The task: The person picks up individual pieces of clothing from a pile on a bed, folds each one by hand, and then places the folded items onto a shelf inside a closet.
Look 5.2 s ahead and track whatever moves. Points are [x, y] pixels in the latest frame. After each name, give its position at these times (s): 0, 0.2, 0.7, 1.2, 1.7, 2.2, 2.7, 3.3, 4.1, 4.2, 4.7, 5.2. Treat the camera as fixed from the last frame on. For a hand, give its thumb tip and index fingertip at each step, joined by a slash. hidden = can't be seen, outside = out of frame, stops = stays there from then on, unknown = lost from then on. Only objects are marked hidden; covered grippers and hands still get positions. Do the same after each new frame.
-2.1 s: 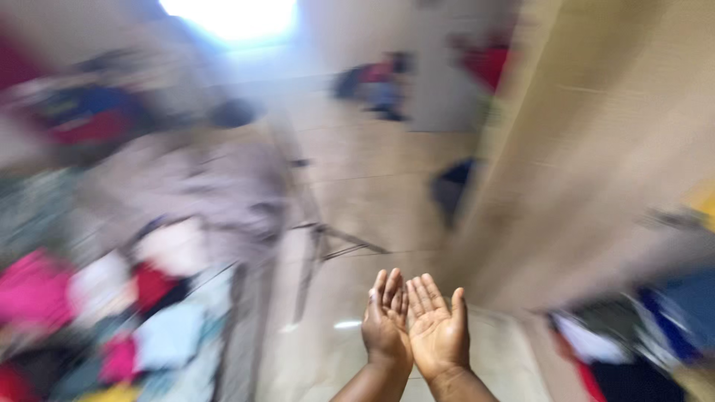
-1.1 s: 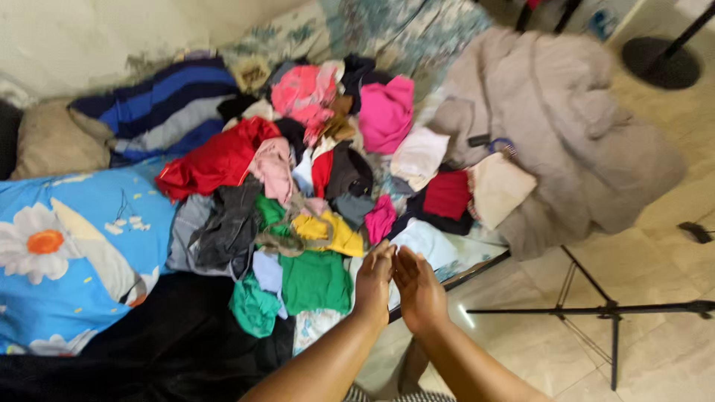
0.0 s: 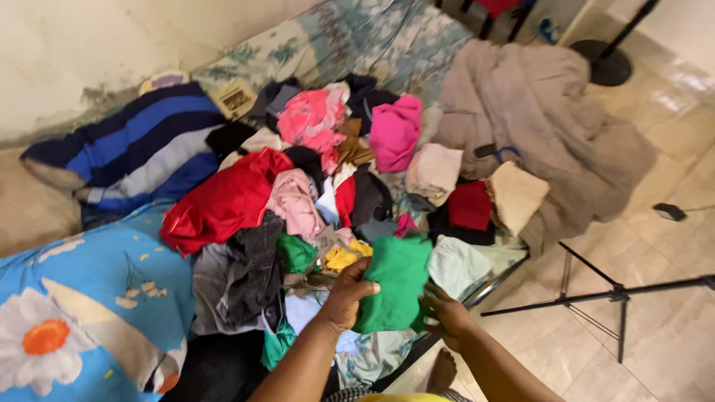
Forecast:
green garment: [394, 284] [406, 274] [444, 286] [457, 322] [361, 305] [370, 302] [372, 266] [465, 306] outside [500, 383] [418, 285] [407, 300]
left hand: [374, 288]/[384, 266] [357, 265]/[391, 264] [412, 283]/[406, 268] [398, 283]/[404, 265] [392, 291]/[387, 284] [318, 228]/[309, 223] [243, 194]/[243, 188] [298, 318]/[308, 249] outside/[526, 311] [533, 325]/[525, 242] [400, 237]/[386, 215] [370, 193]/[371, 189]
right hand: [425, 292]/[420, 283] [428, 260]/[418, 249] [474, 252]/[448, 233] [508, 302]/[484, 269] [403, 298]/[399, 257] [494, 268]/[491, 261] [511, 301]/[512, 271] [674, 238]/[693, 222] [501, 242]/[493, 178] [488, 204]/[508, 125] [504, 250]/[511, 221] [491, 330]/[431, 285]

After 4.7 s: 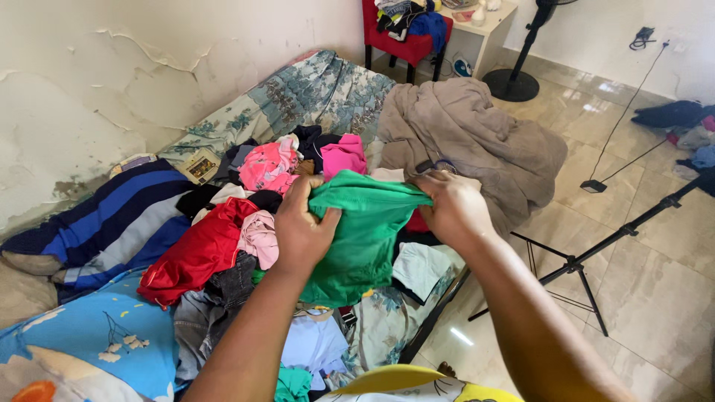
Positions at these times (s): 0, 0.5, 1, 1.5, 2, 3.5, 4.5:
green garment: [355, 234] [360, 262] [384, 263] [383, 303] [391, 303] [413, 290] [441, 237]
left hand: [335, 203]/[320, 187] [318, 190]/[323, 192] [346, 261]/[339, 238] [347, 285]/[357, 257] [382, 303]/[387, 267] [394, 263]/[385, 238] [439, 209]/[444, 221]
right hand: [418, 205]/[417, 184] [419, 261]/[375, 246] [421, 255]/[410, 244] [398, 261]/[402, 240] [398, 275]/[393, 264] [425, 276]/[414, 262] [456, 228]/[448, 225]

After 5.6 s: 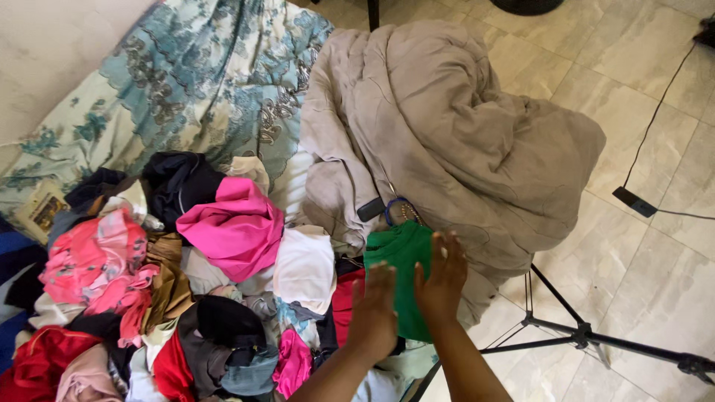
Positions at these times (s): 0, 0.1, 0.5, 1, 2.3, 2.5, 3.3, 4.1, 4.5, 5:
dark grey garment: [201, 352] [201, 352] [201, 352] [201, 352] outside outside outside outside outside outside
left hand: [391, 315]/[386, 275] [398, 309]/[403, 272] [400, 279]/[403, 252] [292, 332]/[275, 301] outside outside outside outside outside outside
right hand: [418, 267]/[439, 239] [407, 275]/[422, 247] [397, 271]/[416, 246] [322, 312]/[318, 295] outside outside outside outside outside outside

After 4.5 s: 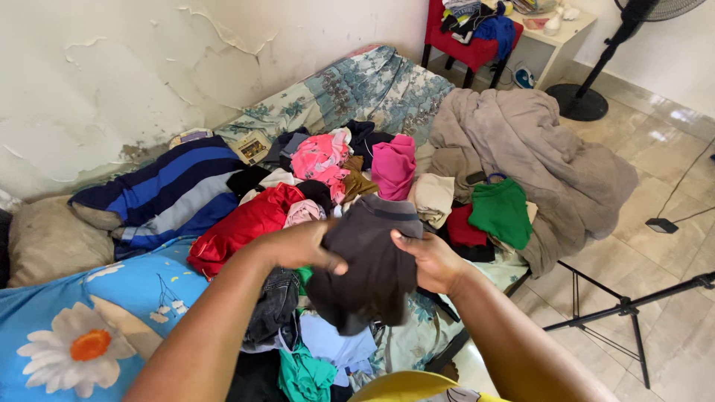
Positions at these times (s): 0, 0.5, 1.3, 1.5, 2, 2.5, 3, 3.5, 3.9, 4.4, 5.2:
dark grey garment: [366, 262] [385, 272] [385, 279] [394, 287] [402, 282] [427, 275] [439, 262] [487, 247] [516, 210] stops
left hand: [343, 271]/[352, 232] [356, 229]/[360, 238] [357, 247]/[385, 253] [358, 245]/[384, 255] [380, 263]/[389, 263] [404, 268]/[416, 264] [413, 274]/[416, 283] [476, 241]/[472, 217] [508, 205]/[495, 176] [501, 223]/[504, 209] [357, 274]/[338, 248]
right hand: [396, 233]/[380, 228] [424, 236]/[392, 241] [407, 268]/[403, 240] [408, 264]/[415, 240] [430, 251]/[436, 238] [454, 266]/[433, 259] [462, 274]/[451, 264] [515, 248]/[504, 242] [525, 217]/[543, 209] [505, 213]/[514, 198] [444, 253]/[444, 237]

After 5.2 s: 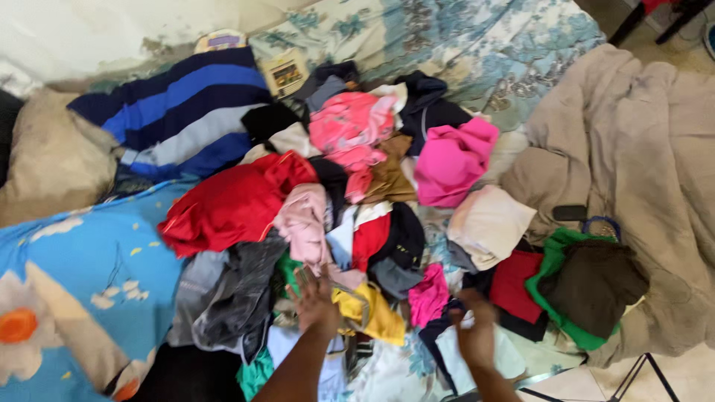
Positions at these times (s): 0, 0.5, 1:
yellow garment: [369, 313] [355, 306] [296, 355]
left hand: [335, 302]/[321, 263] [289, 367]/[297, 334] [310, 352]/[309, 330]
right hand: [454, 314]/[461, 294] [369, 333]/[393, 317] [340, 335]/[338, 319]

